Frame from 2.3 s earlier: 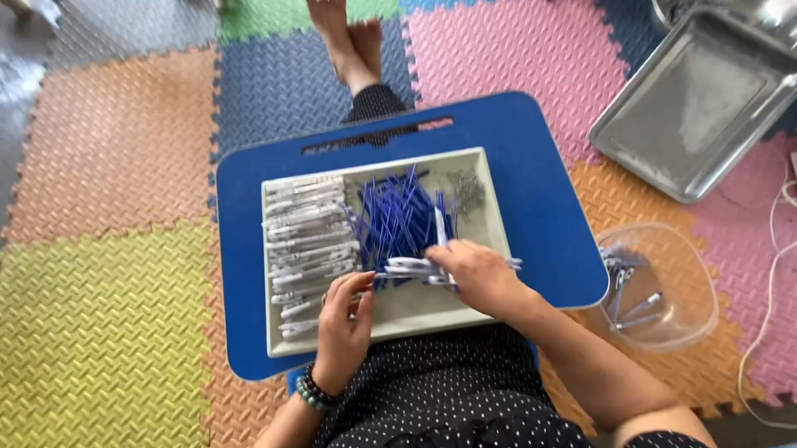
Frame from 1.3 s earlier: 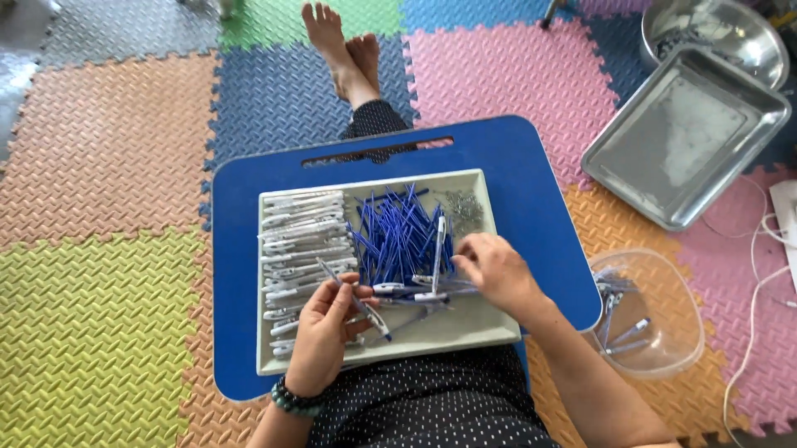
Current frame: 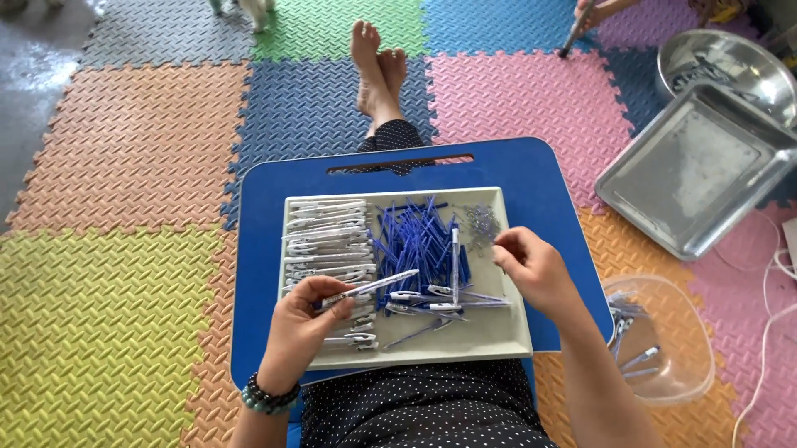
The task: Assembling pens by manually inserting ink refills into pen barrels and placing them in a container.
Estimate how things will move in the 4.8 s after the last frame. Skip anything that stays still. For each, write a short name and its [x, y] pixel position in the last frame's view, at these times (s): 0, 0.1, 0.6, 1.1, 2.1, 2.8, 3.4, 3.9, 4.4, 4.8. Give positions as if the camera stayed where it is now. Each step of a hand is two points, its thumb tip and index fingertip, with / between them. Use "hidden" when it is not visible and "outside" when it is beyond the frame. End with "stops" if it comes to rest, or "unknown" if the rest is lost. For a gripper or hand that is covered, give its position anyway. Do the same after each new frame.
white pen barrel: [367, 289] [353, 293] [312, 314] [400, 305] [430, 324] stops
blue ink refill: [496, 236] [494, 235] [480, 240] [498, 248] [498, 246] [505, 241] [504, 244] stops
left hand: [351, 308]/[346, 289] [338, 307]/[330, 291] [291, 286]/[309, 277] [406, 310]/[405, 276] [436, 333]/[437, 317] stops
right hand: [497, 254]/[495, 248] [500, 255]/[496, 249] [472, 274]/[470, 251] [474, 271]/[475, 265] [478, 266]/[479, 263] stops

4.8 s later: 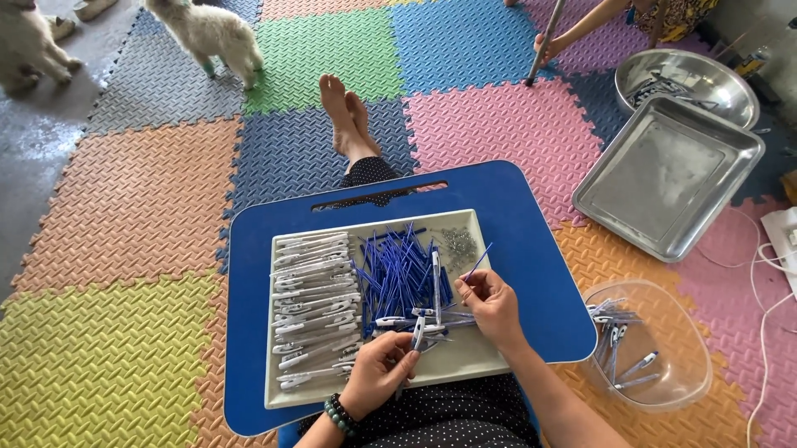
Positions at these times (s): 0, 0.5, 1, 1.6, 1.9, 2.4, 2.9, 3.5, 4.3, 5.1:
white pen barrel: [412, 348] [414, 350] [412, 350] [409, 350] [401, 332] [400, 329] [401, 328] [403, 331] [407, 338] [404, 342]
blue ink refill: [477, 264] [478, 261] [482, 265] [484, 269] [453, 291] [444, 318] [439, 324] [432, 342] [419, 300] [426, 270]
left hand: [417, 357]/[420, 343] [419, 357]/[422, 345] [418, 358]/[421, 338] [414, 357]/[420, 341] [406, 343]/[403, 313] [403, 345]/[393, 309] [403, 345]/[392, 311] [407, 348]/[393, 313] [409, 354]/[402, 315] [407, 361]/[398, 313]
right hand: [459, 287]/[461, 285] [459, 285]/[462, 284] [463, 289]/[466, 286] [463, 293]/[465, 292] [425, 315]/[426, 306] [411, 325]/[412, 321] [401, 327]/[407, 326] [403, 331]/[405, 330] [401, 283]/[403, 295] [454, 224]/[446, 229]

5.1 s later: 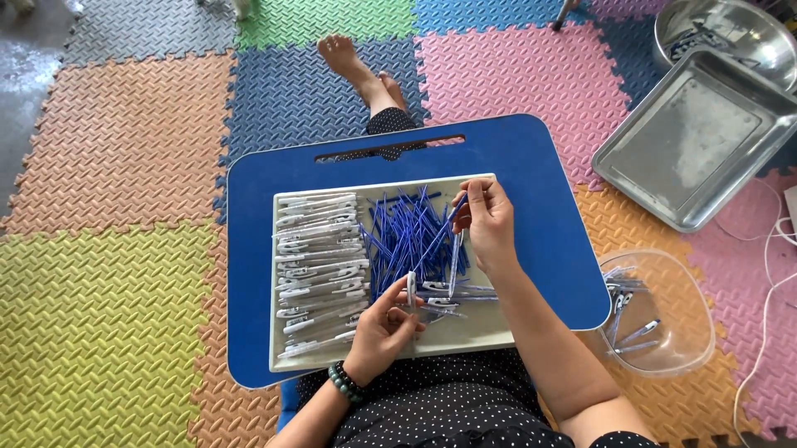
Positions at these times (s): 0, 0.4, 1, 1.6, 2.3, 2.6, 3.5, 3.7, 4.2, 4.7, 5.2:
white pen barrel: [412, 305] [411, 312] [409, 313] [412, 308] [375, 306] [359, 289] [313, 237] hidden hidden hidden hidden
white pen barrel: [455, 261] [455, 261] [455, 261] [455, 261] [455, 261] [455, 261] [455, 261] [455, 261] [448, 258] [426, 262] [397, 285]
blue ink refill: [440, 233] [419, 235] [440, 210] hidden hidden hidden hidden hidden hidden hidden hidden
blue ink refill: hidden hidden hidden hidden [410, 282] [406, 289] [486, 211] [479, 213] [463, 246] [453, 246] [442, 250]
left hand: [415, 323]/[406, 275] [417, 327]/[403, 269] [415, 326]/[399, 272] [417, 322]/[397, 269] [380, 284]/[391, 281] [362, 274]/[381, 281] [300, 260]/[330, 234] [303, 254]/[328, 232] [323, 246]/[326, 222] [363, 254]/[356, 232] [391, 294]/[379, 261]
right hand: [473, 184]/[463, 189] [434, 193]/[423, 188] [444, 190]/[437, 181] [414, 239]/[408, 247] [410, 263]/[397, 275] [404, 273]/[395, 278] [479, 217]/[487, 215] [474, 229]/[487, 225] [447, 256]/[464, 260] [426, 266]/[440, 265] [423, 256]/[426, 260]

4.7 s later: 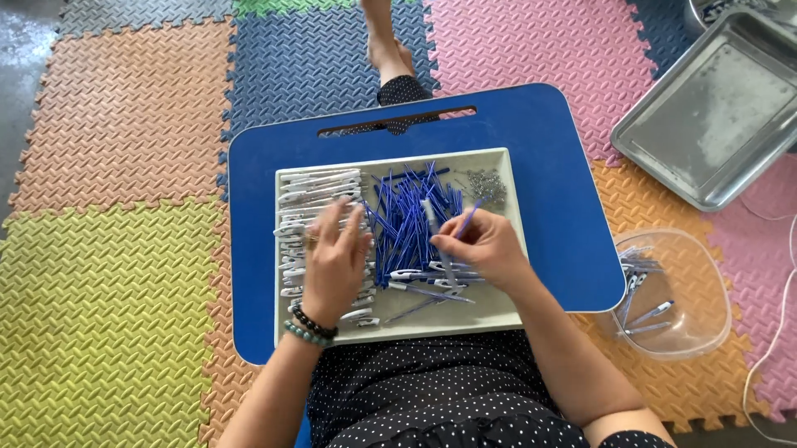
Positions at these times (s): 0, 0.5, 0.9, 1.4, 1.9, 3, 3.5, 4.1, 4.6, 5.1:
white pen barrel: [440, 243] [408, 266] [404, 266] [406, 268] [403, 271] [435, 323] [447, 327] [456, 349] [407, 330] [304, 268]
blue ink refill: [464, 224] [454, 228] [441, 246] [444, 252] [437, 254] hidden hidden hidden hidden hidden
blue ink refill: hidden hidden hidden hidden hidden hidden hidden [427, 257] [423, 256] [482, 209]
left hand: [371, 231]/[364, 208] [400, 273]/[388, 238] [409, 279]/[394, 247] [413, 280]/[398, 249] [411, 279]/[395, 250] [411, 329]/[420, 291] [412, 311]/[414, 268] [409, 304]/[422, 288] [384, 282]/[399, 289] [314, 252]/[328, 242]
right hand: [436, 245]/[451, 243] [434, 234]/[436, 238] [409, 261]/[415, 255] [405, 262]/[415, 257] [404, 262]/[409, 234] [457, 204]/[442, 207] [430, 233]/[426, 227] [439, 235]/[421, 242] [433, 243]/[421, 250] [495, 199]/[483, 200]

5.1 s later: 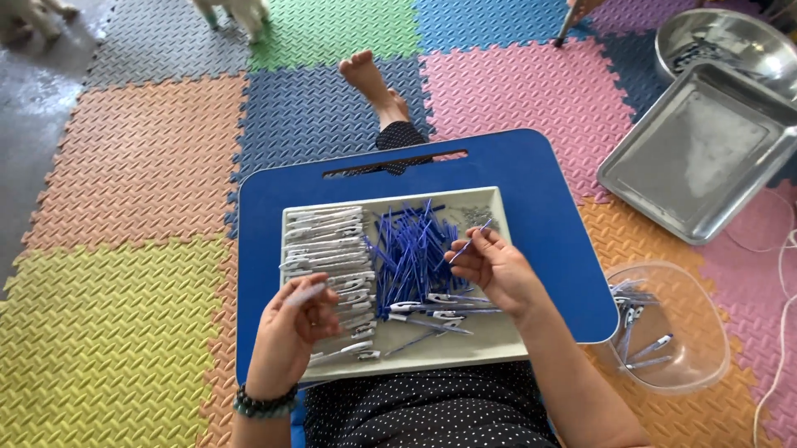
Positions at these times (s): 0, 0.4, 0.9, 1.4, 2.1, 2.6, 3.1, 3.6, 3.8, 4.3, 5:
white pen barrel: [303, 296] [312, 264] [322, 232] hidden hidden hidden hidden hidden hidden hidden hidden
white pen barrel: hidden hidden hidden [423, 309] [440, 309] [404, 310] [398, 318] [409, 312] [404, 311] [403, 309] [397, 306]
blue ink refill: [470, 241] [383, 258] [382, 279] [480, 211] [458, 286] [437, 297] [452, 246] [489, 249] [498, 252] [482, 272] [444, 297]
left hand: [312, 287]/[325, 277] [292, 270]/[292, 261] [306, 233]/[300, 235] [319, 242]/[313, 240] [423, 329]/[426, 315] [412, 317]/[416, 303] [405, 312]/[402, 288] [418, 323]/[408, 288] [411, 320]/[403, 286] [408, 319]/[391, 281] [401, 318]/[389, 290]
right hand: [481, 232]/[471, 233] [398, 281]/[394, 274] [385, 293]/[389, 288] [473, 223]/[480, 221] [465, 296]/[469, 288] [420, 320]/[420, 309] [452, 235]/[435, 261] [458, 268]/[460, 259] [466, 270]/[468, 261] [449, 281]/[454, 273] [402, 302]/[410, 299]

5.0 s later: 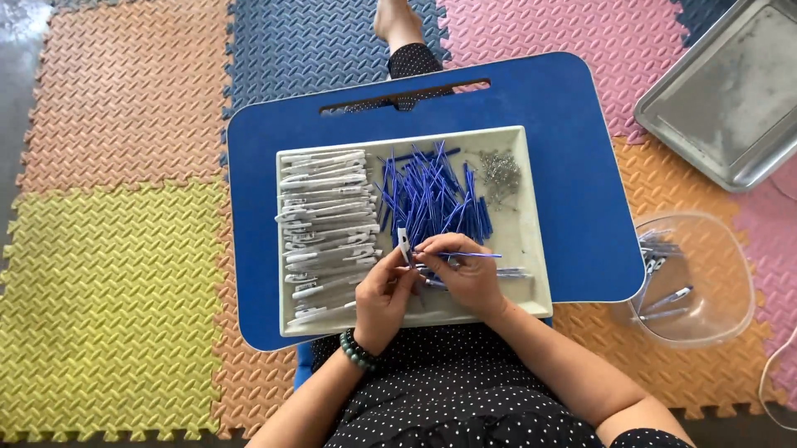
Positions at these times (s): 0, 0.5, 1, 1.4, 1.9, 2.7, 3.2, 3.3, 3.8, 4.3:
white pen barrel: [408, 259] [410, 261] [412, 263] [408, 263] [414, 269] [411, 282] [374, 286] [362, 287] [360, 299] [328, 217]
blue ink refill: [461, 254] [454, 266] [452, 272] [437, 267] hidden hidden hidden hidden hidden hidden
blue ink refill: hidden hidden hidden hidden hidden hidden hidden [412, 251] [418, 239] [501, 186]
left hand: [412, 273]/[401, 244] [411, 271]/[400, 243] [414, 272]/[400, 243] [409, 271]/[399, 242] [415, 276]/[410, 247] [411, 273]/[414, 255] [376, 260]/[392, 264] [366, 264]/[384, 266] [365, 270]/[383, 272] [316, 212]/[312, 203]
right hand: [415, 257]/[424, 256] [410, 263]/[418, 262] [413, 263]/[419, 264] [429, 242]/[443, 179] [410, 222]/[414, 231] [432, 211]/[421, 210] [420, 249]/[406, 242] [423, 245]/[408, 242] [438, 219]/[418, 219] [494, 181]/[491, 178]

